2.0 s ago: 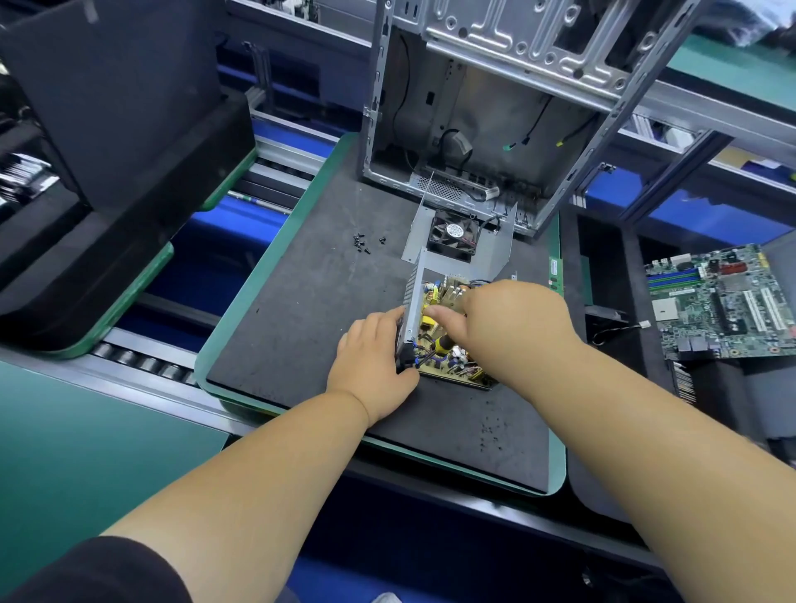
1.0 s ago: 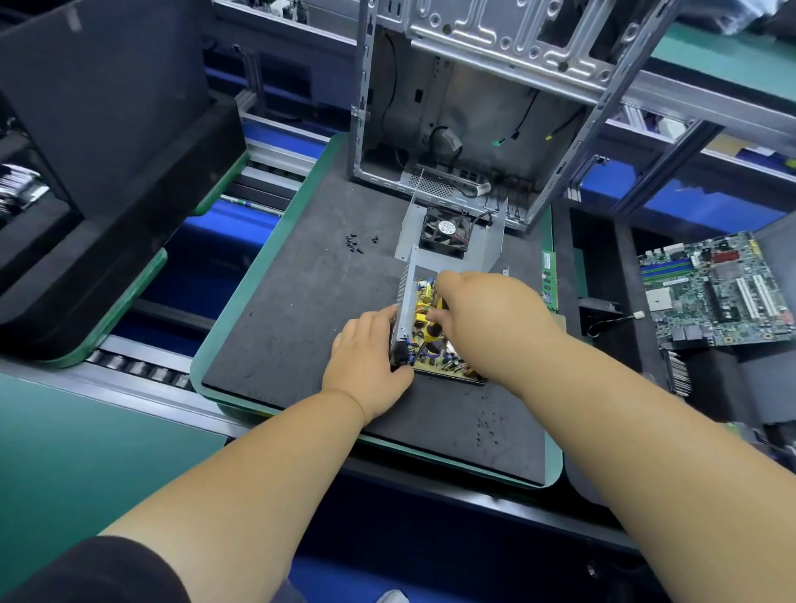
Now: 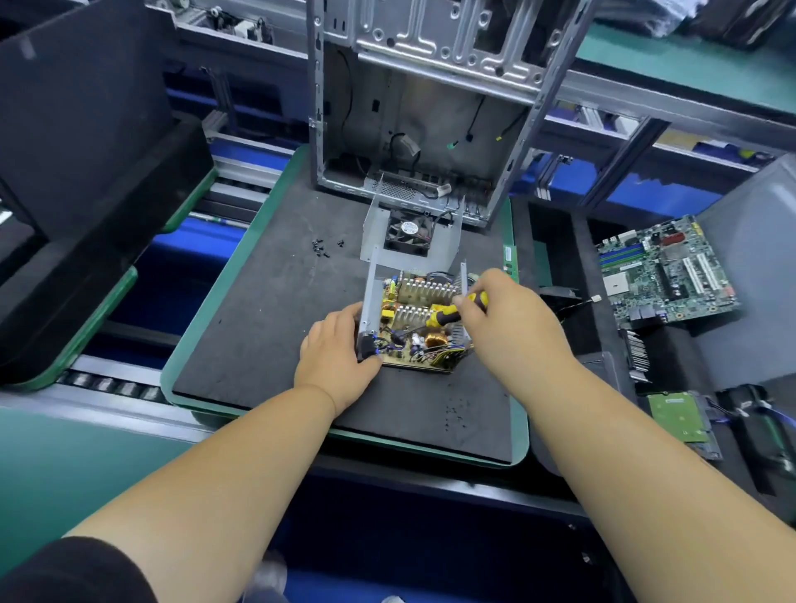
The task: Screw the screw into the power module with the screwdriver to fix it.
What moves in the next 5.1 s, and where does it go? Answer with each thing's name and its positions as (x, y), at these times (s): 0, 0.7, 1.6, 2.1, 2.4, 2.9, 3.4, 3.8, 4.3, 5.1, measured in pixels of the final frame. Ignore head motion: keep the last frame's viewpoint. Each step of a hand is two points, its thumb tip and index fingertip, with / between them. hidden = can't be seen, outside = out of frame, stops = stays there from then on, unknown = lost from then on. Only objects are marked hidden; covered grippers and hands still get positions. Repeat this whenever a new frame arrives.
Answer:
yellow and black screwdriver: (450, 311) (554, 297) (443, 200) (439, 206) (446, 214) (446, 183) (413, 157) (408, 171) (427, 184) (511, 213)
small black screw: hidden hidden (316, 235) (331, 219) (341, 209) (358, 191) (354, 181) (355, 193) (372, 196) (444, 193)
left hand: (377, 354)/(362, 304) (343, 354)/(328, 295) (313, 244)/(318, 233) (345, 239)/(339, 240) (345, 236)/(340, 240) (355, 196)/(356, 186) (349, 190)/(355, 179) (349, 198)/(358, 191) (364, 199)/(376, 193) (357, 278)/(387, 251)
right hand: (459, 291)/(471, 299) (546, 340)/(528, 316) (434, 236)/(424, 223) (429, 234)/(422, 231) (439, 243)/(430, 232) (467, 190)/(461, 181) (442, 148)/(433, 152) (435, 169)/(428, 161) (451, 184)/(440, 173) (536, 219)/(526, 212)

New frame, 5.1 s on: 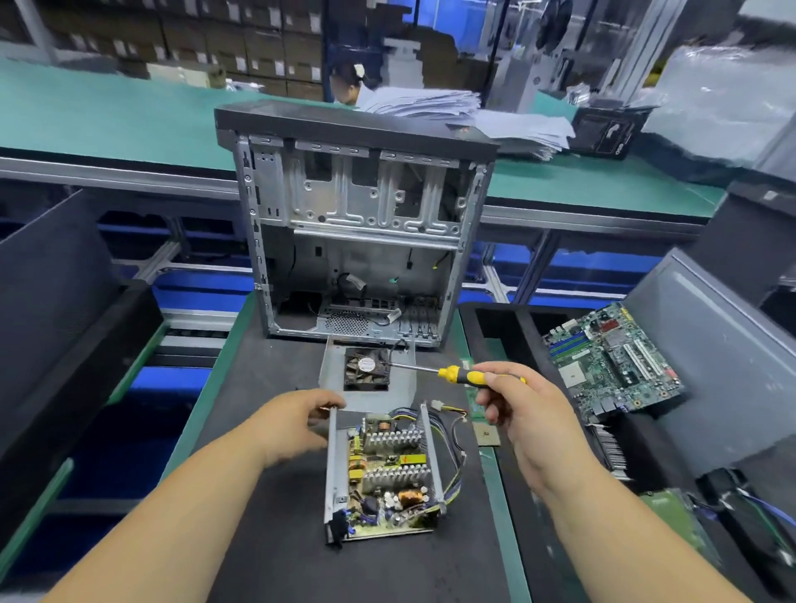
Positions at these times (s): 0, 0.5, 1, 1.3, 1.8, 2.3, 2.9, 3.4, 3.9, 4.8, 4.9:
yellow and black screwdriver: (455, 374) (529, 413) (564, 406) (589, 416) (577, 413) (571, 412) (522, 403) (495, 395) (497, 376) (498, 398) (497, 401)
open metal power module: (386, 472) (431, 505) (435, 507) (435, 507) (432, 507) (414, 508) (388, 478) (409, 466) stops
small black screw: (389, 363) (463, 391) (501, 373) (525, 377) (517, 379) (508, 380) (457, 382) (434, 378) (440, 361) (444, 397) (445, 401)
left hand: (317, 446)/(346, 409) (359, 483)/(375, 436) (424, 416)/(464, 394) (514, 439)/(523, 438) (466, 489)/(476, 440) (436, 445)/(436, 431) (361, 426)/(321, 432) (367, 437)/(336, 463) (382, 383)/(373, 365) (443, 414)/(422, 402) (443, 415)/(424, 403)
right hand: (479, 378)/(469, 372) (562, 421)/(546, 415) (597, 419)/(581, 410) (623, 428)/(607, 421) (609, 426)/(593, 417) (603, 420)/(589, 413) (554, 406)/(540, 403) (522, 395)/(508, 393) (525, 380)/(513, 380) (522, 397)/(512, 389) (521, 402)/(512, 394)

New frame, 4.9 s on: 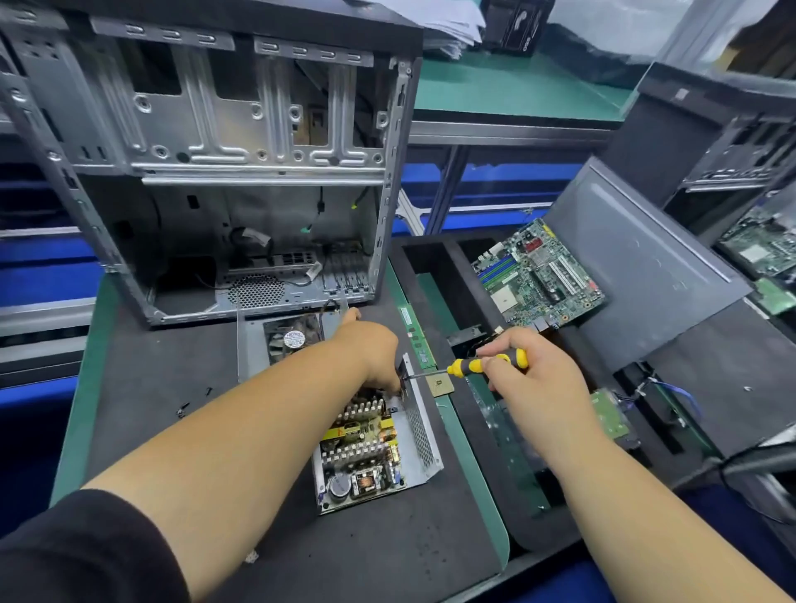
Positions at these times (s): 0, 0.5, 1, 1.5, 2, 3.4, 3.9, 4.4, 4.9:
yellow and black screwdriver: (464, 367) (444, 375) (426, 377) (426, 377) (416, 378) (407, 383) (399, 387) stops
left hand: (395, 379)/(372, 372) (399, 371)/(385, 370) (396, 371)/(377, 378) (390, 371)/(373, 385) (389, 375)/(376, 378) (380, 377)/(374, 392) (380, 374)/(372, 378) stops
right hand: (489, 362)/(480, 357) (449, 372)/(452, 367) (425, 375)/(430, 372) (422, 378)/(425, 374) (411, 378)/(415, 372) (405, 383)/(400, 374) (391, 357)/(415, 362) (396, 369)/(411, 353) (398, 372)/(407, 358)

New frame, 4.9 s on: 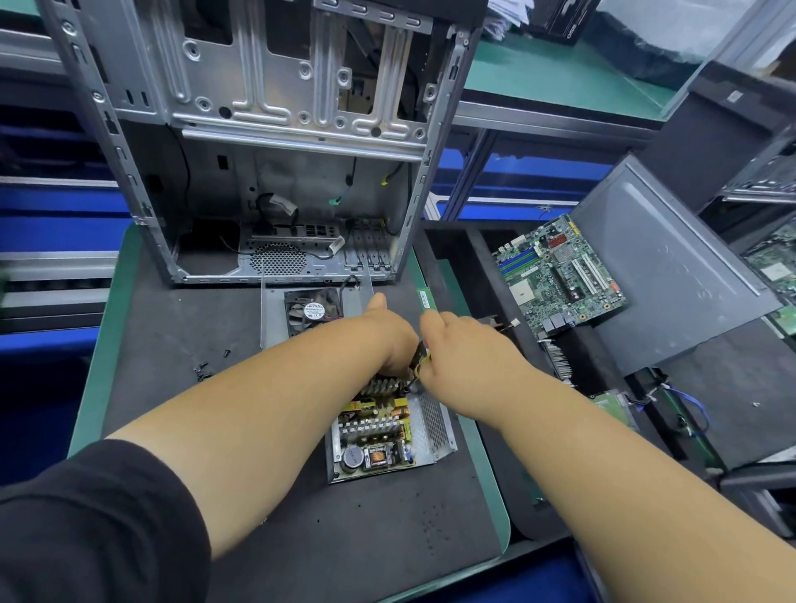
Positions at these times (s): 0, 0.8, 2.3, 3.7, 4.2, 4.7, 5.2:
left hand: (400, 360)/(389, 363) (404, 357)/(390, 364) (398, 356)/(383, 361) (403, 360)/(387, 362) (414, 370)/(387, 365) (413, 362)/(392, 358) (419, 366)/(399, 349)

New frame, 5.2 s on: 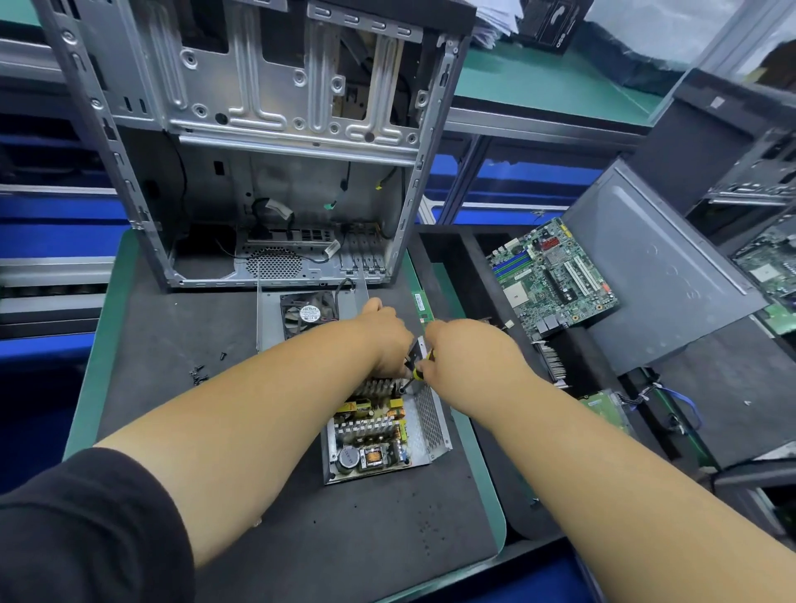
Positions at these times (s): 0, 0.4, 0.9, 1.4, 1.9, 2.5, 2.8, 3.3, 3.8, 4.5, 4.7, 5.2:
yellow and black screwdriver: (422, 366) (443, 305) (300, 287) (290, 295) (301, 296) (373, 291) (465, 305) (539, 336) (554, 368) (576, 368) stops
small black screw: hidden hidden hidden (195, 368) (225, 341) (274, 296) (354, 310) (419, 343) (433, 377) (466, 386) stops
left hand: (414, 366)/(394, 350) (319, 281)/(332, 269) (154, 360)/(168, 359) (180, 367)/(189, 372) (153, 350)/(162, 355) (261, 291)/(274, 290) (344, 310)/(353, 307) (411, 339)/(424, 339) (422, 374)/(441, 373) (457, 386)/(470, 381) (455, 385)/(469, 382) (452, 384)/(469, 389)
right hand: (423, 351)/(436, 346) (460, 292)/(473, 300) (335, 277)/(330, 279) (322, 285)/(317, 285) (333, 284)/(327, 285) (413, 274)/(405, 278) (493, 289)/(493, 297) (559, 324)/(566, 326) (570, 353)/(579, 359) (601, 339)/(596, 354) (601, 339)/(597, 353) (591, 348)/(601, 360)

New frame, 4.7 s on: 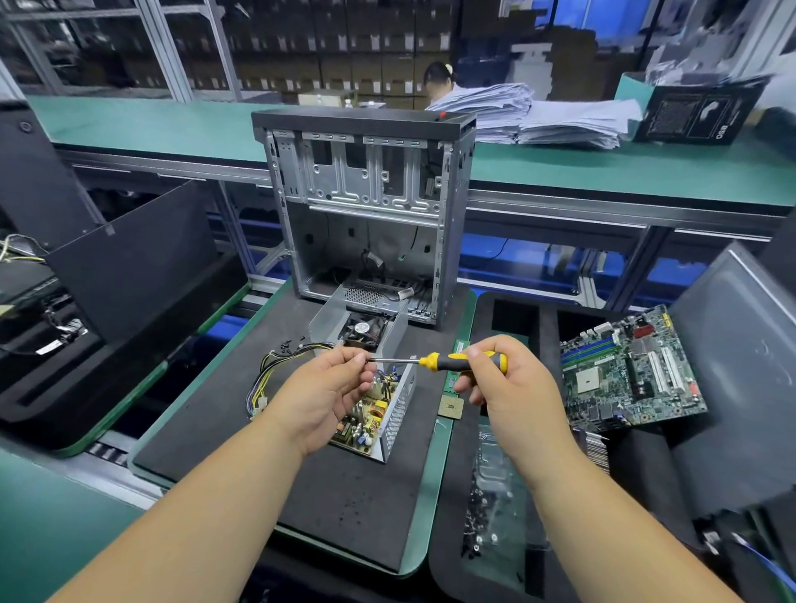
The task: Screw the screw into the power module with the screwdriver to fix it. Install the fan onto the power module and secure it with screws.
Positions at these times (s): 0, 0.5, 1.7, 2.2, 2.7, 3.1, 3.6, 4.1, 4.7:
yellow and black screwdriver: (437, 362) (435, 363) (474, 343) (461, 355) (429, 369) (408, 370) (399, 360) (399, 362) (399, 367)
open metal power module: (363, 407) (363, 407) (357, 401) (355, 418) (333, 399) (348, 386) (344, 388) stops
small black screw: (369, 361) (373, 365) (428, 309) (453, 289) (427, 310) (407, 315) (395, 308) stops
left hand: (364, 357)/(373, 358) (370, 362)/(375, 365) (401, 414)/(393, 398) (337, 412)/(350, 409) (304, 365)/(328, 367) (307, 340)/(343, 332) (344, 358)/(358, 347) (344, 366)/(356, 361) (343, 370)/(350, 368)
right hand: (472, 347)/(463, 357) (463, 354)/(457, 359) (502, 358)/(484, 351) (468, 395)/(450, 377) (415, 385)/(408, 383) (385, 367)/(388, 373) (371, 374)/(380, 375) (373, 381)/(376, 376) (371, 386)/(377, 381)

